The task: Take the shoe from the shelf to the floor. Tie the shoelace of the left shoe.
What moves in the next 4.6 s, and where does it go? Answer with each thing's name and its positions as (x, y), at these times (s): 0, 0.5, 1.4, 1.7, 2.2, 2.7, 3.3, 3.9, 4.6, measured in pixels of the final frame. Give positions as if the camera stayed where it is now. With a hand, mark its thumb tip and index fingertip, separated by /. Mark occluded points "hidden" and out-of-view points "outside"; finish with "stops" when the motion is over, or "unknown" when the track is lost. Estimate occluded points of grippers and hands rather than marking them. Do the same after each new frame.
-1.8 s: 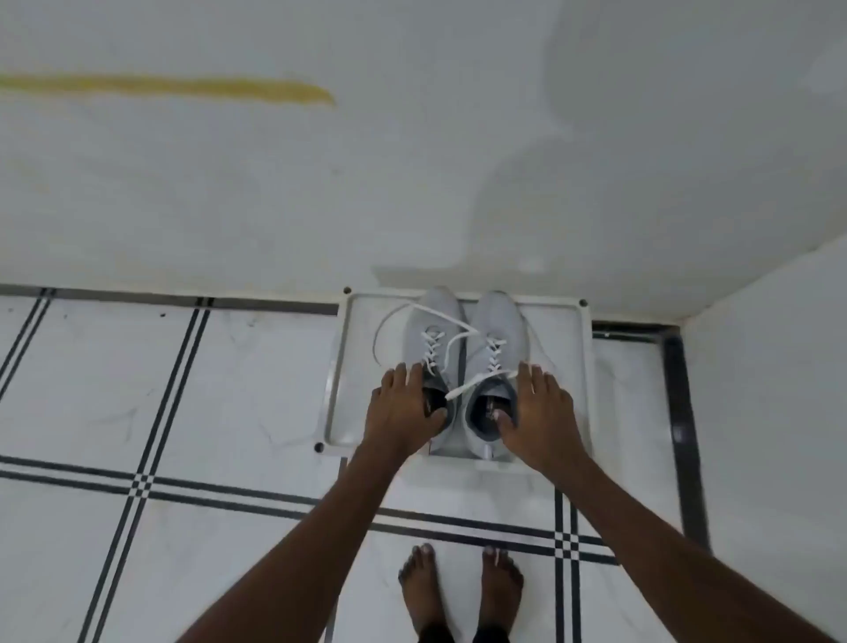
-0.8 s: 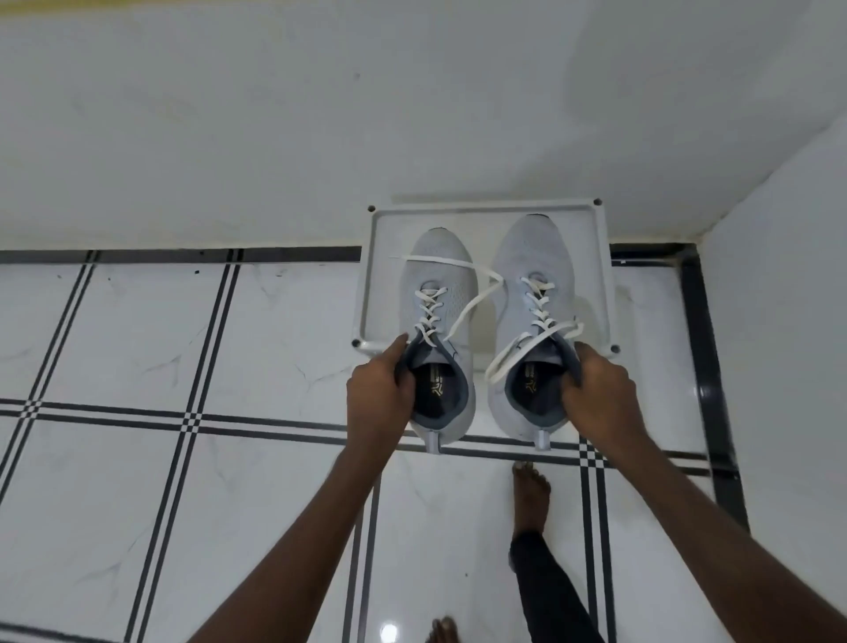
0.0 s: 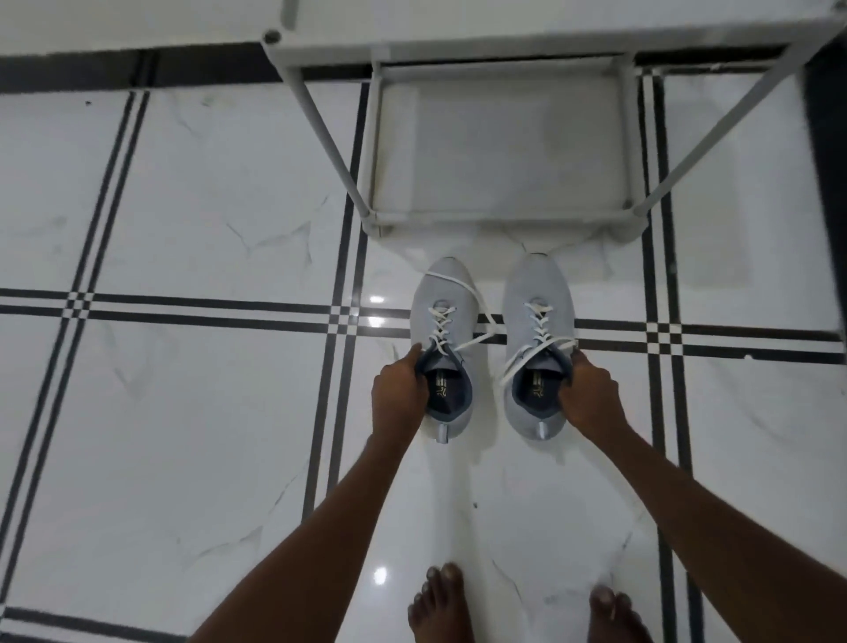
grey sneaker with white laces: (443, 347) (417, 331) (413, 335) (410, 339) stops
left hand: (414, 368)/(418, 343) (399, 353)/(399, 347) (377, 337)/(376, 344) (363, 352)/(361, 347) (384, 310)/(386, 318) (424, 310)/(421, 319) (390, 299)/(391, 296) (390, 292)/(390, 291) (406, 317)/(408, 303)
right hand: (570, 384)/(570, 363) (508, 344)/(530, 311) (445, 338)/(454, 349) (451, 333)/(461, 342) (438, 317)/(434, 327) (411, 263)/(402, 276) (400, 309)/(389, 311) (423, 280)/(417, 286) (428, 306)/(432, 319)

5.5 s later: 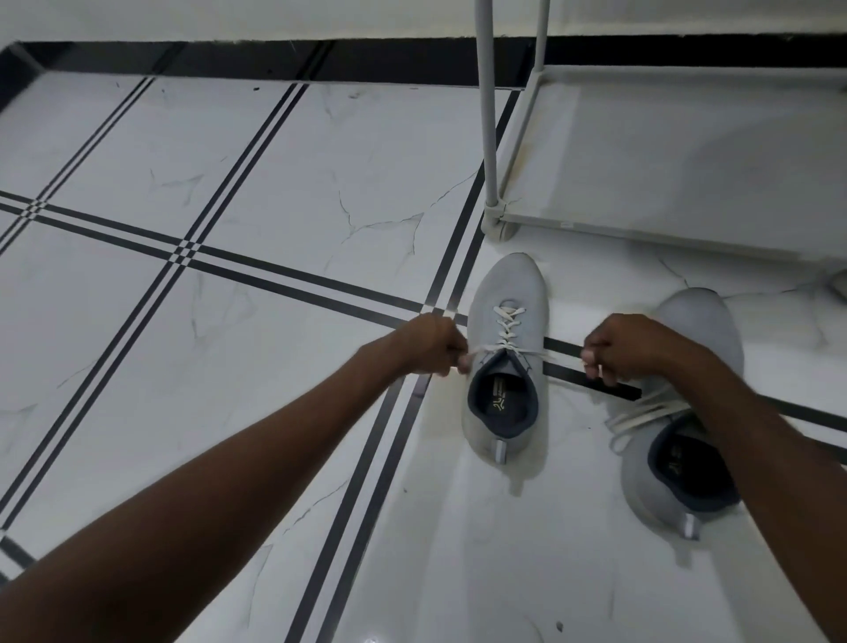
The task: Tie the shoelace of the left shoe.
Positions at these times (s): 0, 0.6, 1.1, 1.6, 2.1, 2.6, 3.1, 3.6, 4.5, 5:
left hand: (460, 360)/(447, 368) (477, 348)/(472, 348) (464, 351)/(466, 367) (427, 311)/(429, 328) (501, 293)/(506, 301) (509, 327)/(517, 329) (506, 321)/(517, 328) (519, 343)/(502, 338) (463, 352)/(470, 353) (417, 383)/(430, 392)
right hand: (584, 355)/(595, 377) (540, 358)/(544, 342) (542, 348)/(558, 373) (582, 343)/(581, 365) (543, 297)/(534, 314) (527, 324)/(511, 309) (518, 328)/(525, 317) (526, 346)/(504, 338) (543, 330)/(542, 326) (591, 349)/(579, 349)

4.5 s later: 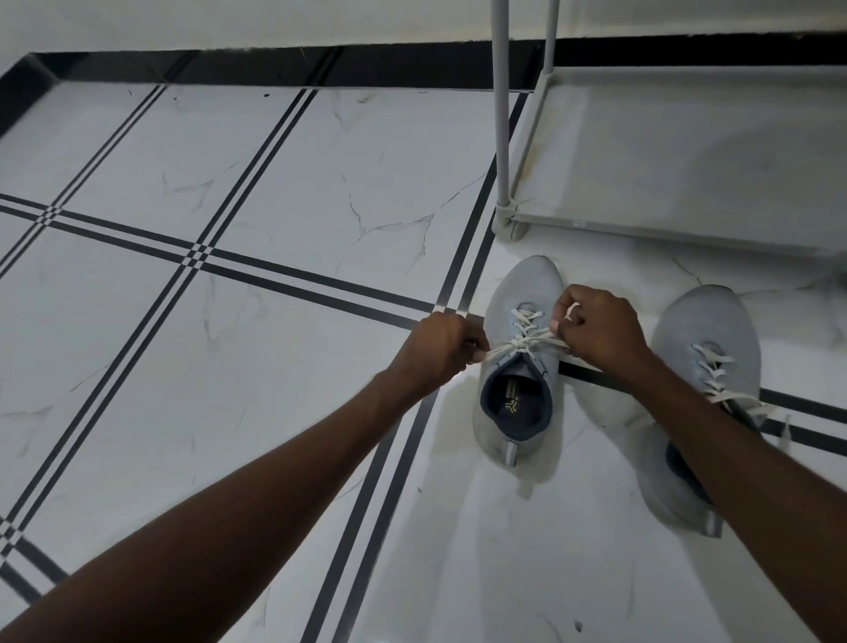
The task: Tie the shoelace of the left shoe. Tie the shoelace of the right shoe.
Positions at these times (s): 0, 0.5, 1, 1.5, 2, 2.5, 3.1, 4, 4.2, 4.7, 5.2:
grey sneaker with white laces: (520, 358) (521, 356) (521, 359) (535, 363) (608, 358) stops
grey sneaker with white laces: (705, 403) (705, 403) (705, 403) (705, 403) (716, 405) (723, 406) (718, 415) (717, 411) (726, 413) (720, 411) (718, 409)
left hand: (477, 349)/(484, 351) (431, 380)/(445, 389) (437, 383)/(444, 396) (545, 328)/(550, 328) (688, 423)/(678, 393) (568, 311)/(554, 319) (648, 394)/(644, 395) (724, 350)/(720, 345) (766, 395)/(789, 405) (714, 353)/(718, 347) (679, 350)/(682, 368)
right hand: (558, 327)/(557, 323) (606, 347)/(594, 346) (597, 339)/(588, 349) (586, 324)/(590, 324) (752, 414)/(741, 402) (793, 419)/(801, 434) (775, 422)/(805, 457) (804, 344)/(778, 342) (807, 299)/(778, 305) (750, 386)/(729, 385) (792, 349)/(823, 365)

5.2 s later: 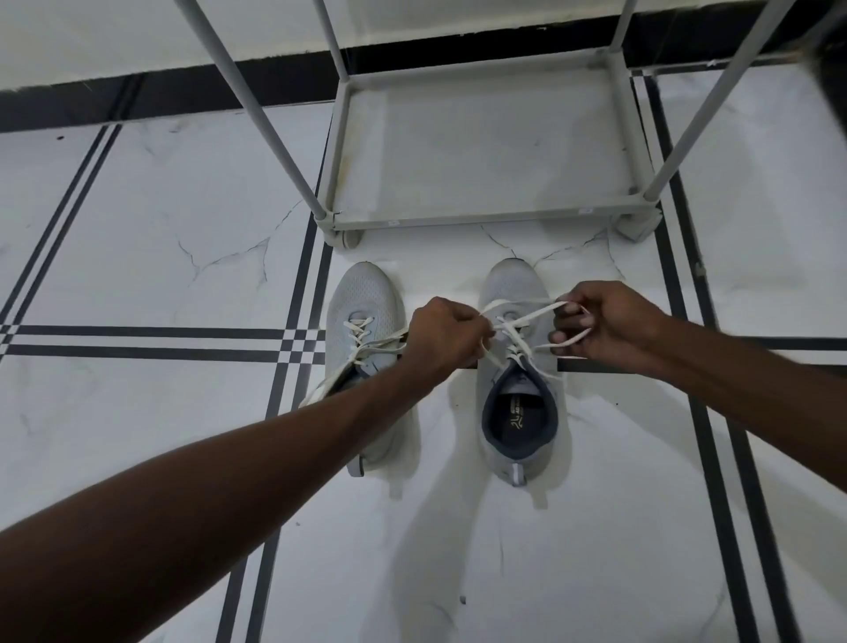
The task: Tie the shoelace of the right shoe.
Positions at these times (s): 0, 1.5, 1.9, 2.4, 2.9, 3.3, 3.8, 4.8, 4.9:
left hand: (482, 323)/(489, 339) (451, 349)/(443, 365) (504, 308)/(512, 315) (507, 340)/(509, 334) (513, 334)/(519, 341) (506, 345)/(505, 340) (511, 342)/(492, 342) (418, 388)/(435, 401) (424, 390)/(442, 398)
right hand: (563, 301)/(580, 310) (582, 348)/(585, 370) (535, 345)/(524, 347) (528, 342)/(506, 325) (517, 347)/(519, 330) (526, 336)/(515, 346) (533, 342)/(536, 343) (598, 371)/(583, 381) (599, 373)/(580, 376)

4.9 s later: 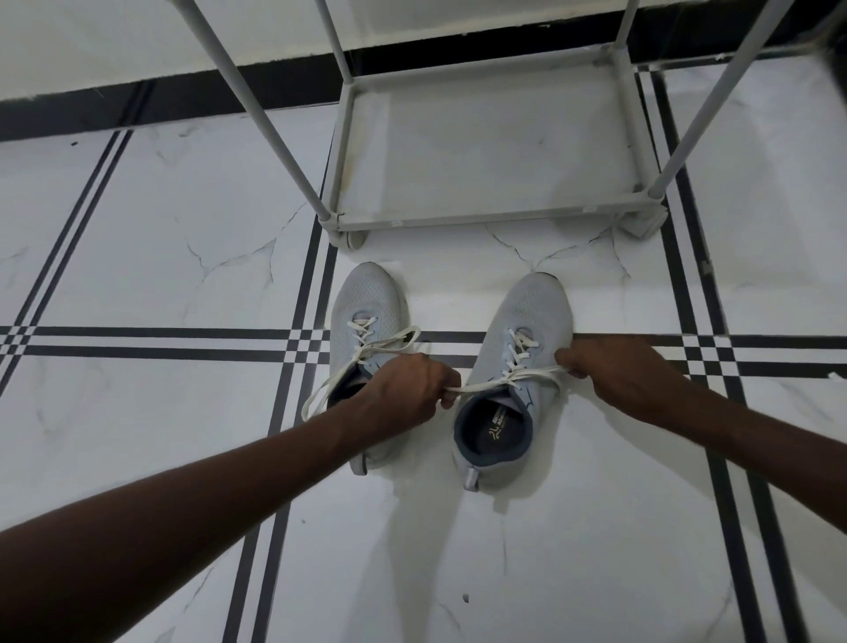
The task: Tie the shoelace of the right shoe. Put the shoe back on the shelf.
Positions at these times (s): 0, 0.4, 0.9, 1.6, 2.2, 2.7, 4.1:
grey sneaker with white laces: (367, 358) (367, 358) (367, 358) (367, 358) (383, 367) (313, 306) outside
grey sneaker with white laces: (513, 378) (516, 380) (521, 382) (522, 380) (498, 373) (484, 318) outside
left hand: (426, 390)/(444, 398) (496, 384)/(483, 371) (493, 386)/(490, 375) (491, 367)/(468, 361) (367, 404)/(358, 376) (329, 403)/(328, 372) outside
right hand: (603, 372)/(583, 376) (536, 373)/(537, 374) (547, 381)/(545, 380) (540, 362)/(543, 332) (518, 413)/(533, 399) (530, 377)/(532, 364) outside

